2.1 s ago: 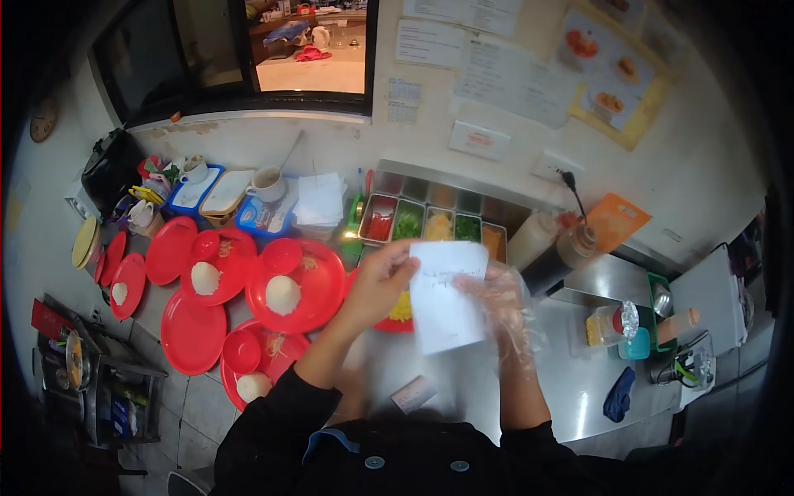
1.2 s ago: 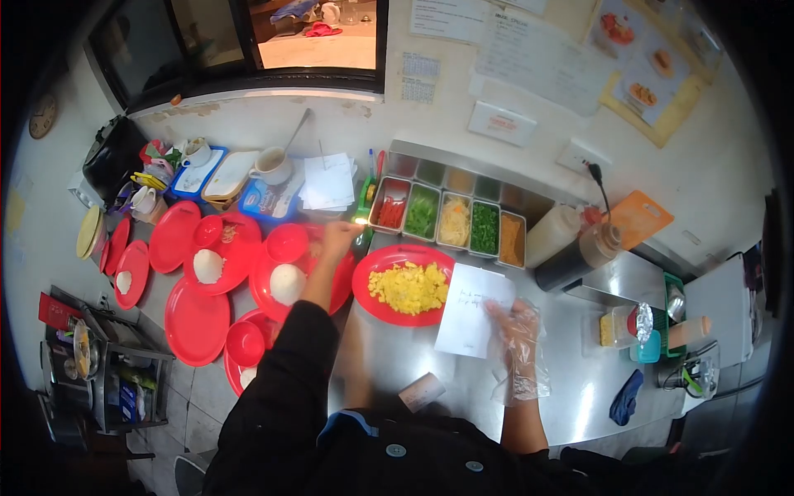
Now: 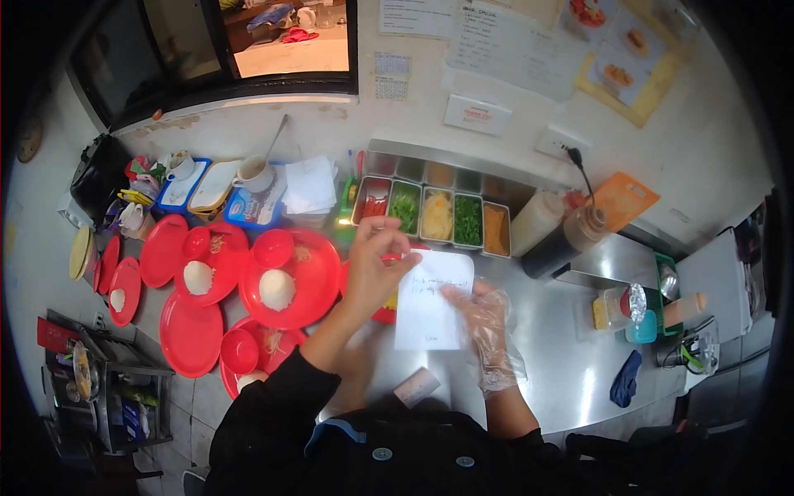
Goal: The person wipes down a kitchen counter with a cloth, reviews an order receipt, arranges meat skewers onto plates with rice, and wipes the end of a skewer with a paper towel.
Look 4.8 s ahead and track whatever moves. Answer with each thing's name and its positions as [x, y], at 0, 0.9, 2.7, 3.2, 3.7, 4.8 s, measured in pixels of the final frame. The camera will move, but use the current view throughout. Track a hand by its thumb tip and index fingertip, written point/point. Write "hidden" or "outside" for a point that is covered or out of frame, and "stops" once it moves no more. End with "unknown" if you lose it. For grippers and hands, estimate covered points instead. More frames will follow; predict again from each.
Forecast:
white order slip with short handwritten note: [434, 300] [459, 224] hidden hidden hidden hidden
small printed receipt: [416, 387] [416, 387] [416, 387] [416, 387] [421, 371] [395, 314]
black-framed sliding window pane: [189, 43] [189, 22] [249, 37] stops
left hand: [417, 254]/[409, 239] [221, 51]/[224, 60] [384, 361]/[394, 342] [402, 368]/[389, 344] [422, 384]/[415, 354] [426, 313]/[425, 293]
right hand: [447, 289]/[445, 279] [466, 222]/[473, 219] unknown

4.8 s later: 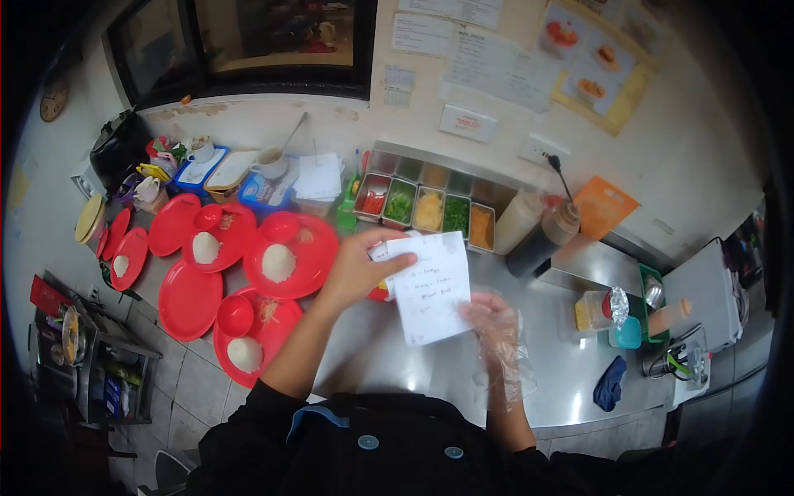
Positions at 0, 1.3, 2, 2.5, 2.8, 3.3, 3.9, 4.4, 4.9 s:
white order slip with handwritten list: [431, 288] [472, 296] [440, 296] [436, 287] [444, 258] [448, 257] [448, 269] [444, 294] [439, 301]
right hand: [463, 306]/[468, 296] [491, 290]/[495, 286] [462, 287]/[466, 281] [448, 280]/[449, 275] [457, 269]/[460, 268] [463, 279]/[465, 278] [460, 276]/[462, 271] [458, 290]/[460, 280] [457, 291]/[461, 283]

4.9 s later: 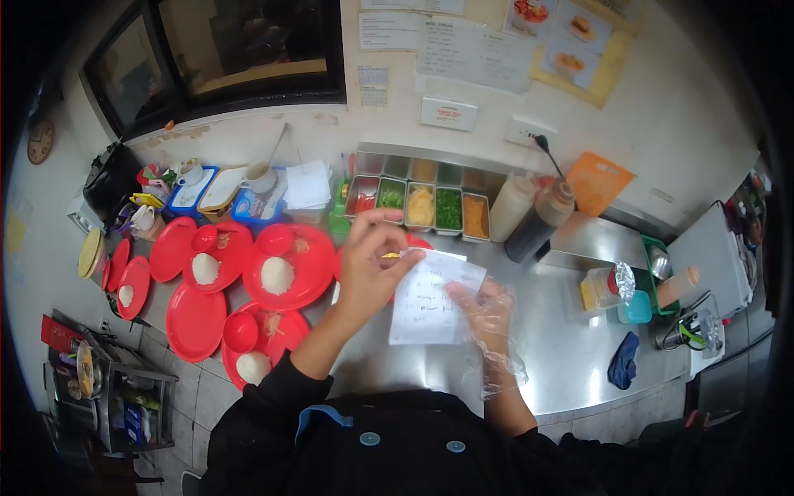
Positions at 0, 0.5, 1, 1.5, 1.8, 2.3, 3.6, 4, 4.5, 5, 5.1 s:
white order slip with handwritten list: [433, 299] [452, 271] hidden hidden hidden hidden hidden hidden hidden hidden hidden
grilled meat skewer: hidden hidden hidden hidden hidden hidden outside outside outside outside [240, 495]
grilled meat skewer: hidden hidden hidden hidden hidden hidden outside outside outside outside [236, 492]
grilled meat skewer: hidden hidden hidden hidden hidden hidden hidden hidden hidden outside [187, 494]
left hand: [418, 251]/[411, 231] [411, 239]/[403, 207] [366, 240]/[357, 207] [337, 307]/[321, 281] [351, 426]/[332, 405] outside outside unknown
right hand: [449, 287]/[453, 278] [484, 261]/[490, 250] unknown

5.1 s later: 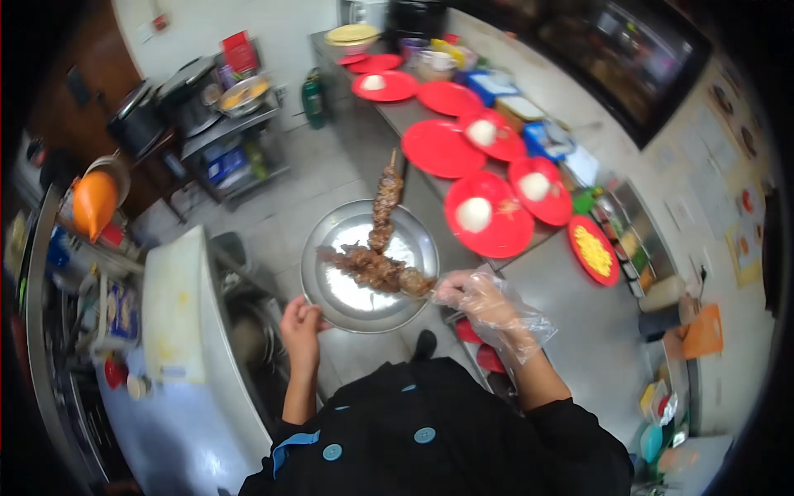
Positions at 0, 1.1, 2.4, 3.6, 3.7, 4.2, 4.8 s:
round metal plate: [370, 265] [554, 288] stops
grilled meat skewer: [387, 270] [558, 311] [558, 319] [501, 237] [499, 231] stops
grilled meat skewer: [360, 269] [540, 295] [552, 288] stops
grilled meat skewer: [386, 208] [580, 300] [572, 326] stops
left hand: [314, 308]/[310, 295] [523, 262]/[523, 254] [546, 246]/[550, 242] [354, 265]/[350, 263] [358, 263]/[355, 260] [366, 266]/[363, 264] [371, 266]/[369, 263]
right hand: [439, 294]/[443, 298] [575, 338]/[579, 338] [555, 353]/[555, 356] [485, 247]/[486, 250] [484, 240]/[485, 244] [534, 286]/[535, 298] [603, 338]/[608, 332]

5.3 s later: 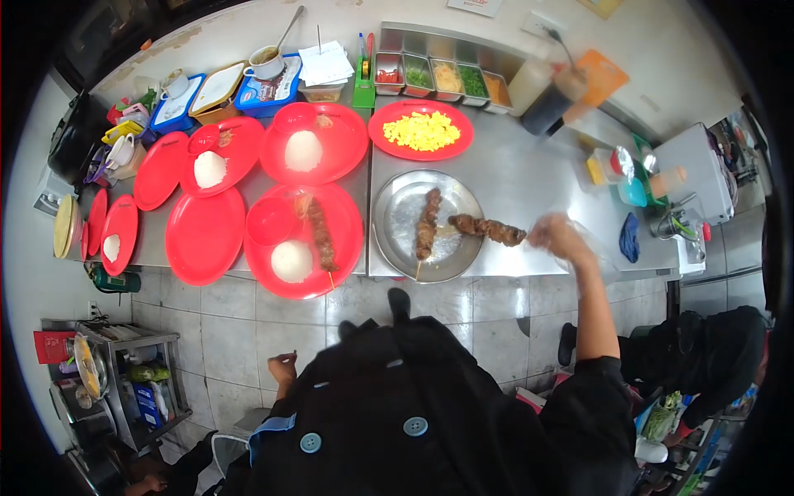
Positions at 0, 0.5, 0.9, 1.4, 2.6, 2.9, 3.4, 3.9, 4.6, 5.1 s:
round metal plate: [428, 226] [428, 226] [428, 226] [428, 226] [428, 226] [428, 226] [428, 226] [428, 226] [417, 222] [265, 280]
grilled meat skewer: [427, 224] [427, 224] [427, 224] [417, 219] [327, 236] [317, 239] [332, 234] stops
grilled meat skewer: [488, 229] [477, 232] [456, 225] [455, 225] [455, 225] [455, 225] [455, 225] [455, 225] [445, 223] [285, 261]
left hand: [295, 354]/[291, 355] [295, 344]/[292, 345] [297, 349]/[294, 350] [292, 356]/[289, 357] [264, 385]/[263, 388] [213, 463]/[214, 463] [325, 345]/[319, 339] [333, 318]/[335, 323] [388, 274]/[370, 258] [283, 352]/[264, 349]
right hand: [533, 240]/[536, 238] [508, 268]/[509, 273] [450, 265]/[455, 265] [414, 266]/[421, 266] [306, 308]/[327, 303] [289, 338]/[310, 323] [470, 130]/[464, 121] [479, 82]/[477, 79] [475, 63]/[475, 58] [295, 105]/[292, 104]

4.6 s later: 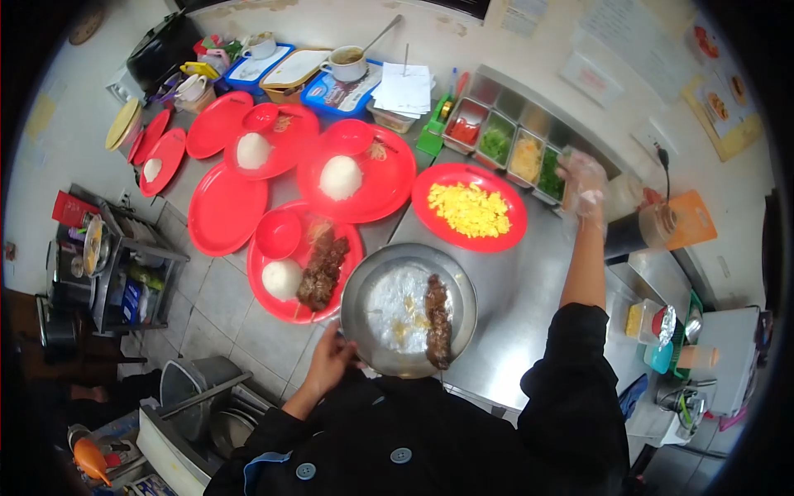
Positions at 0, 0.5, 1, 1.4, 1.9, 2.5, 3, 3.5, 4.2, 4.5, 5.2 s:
round metal plate: [407, 310] [237, 298] [177, 317] [158, 318] [151, 282] [132, 203] [134, 195] [142, 189] [141, 190] [123, 200] [153, 213]
grilled meat skewer: [437, 322] [262, 289] [184, 317] [163, 318] [155, 284] [135, 204] [137, 196] [144, 191] [146, 191] [130, 197] [171, 213]
left hand: [354, 343]/[347, 319] [230, 360]/[219, 347] [187, 369]/[179, 359] [163, 361]/[159, 352] [150, 324]/[148, 316] [126, 247]/[125, 243] [124, 235]/[124, 230] [129, 226]/[130, 218] [132, 226]/[132, 219] [122, 236]/[120, 231] [138, 237]/[142, 229]
right hand: [562, 157]/[565, 151] [350, 126]/[348, 123] [310, 147]/[309, 143] [262, 219]/[264, 225] [272, 221]/[273, 221] [250, 111]/[251, 109] [247, 100]/[250, 108] [336, 101]/[340, 106] [166, 183]/[174, 177] [134, 225]/[143, 223] [156, 245]/[162, 247]

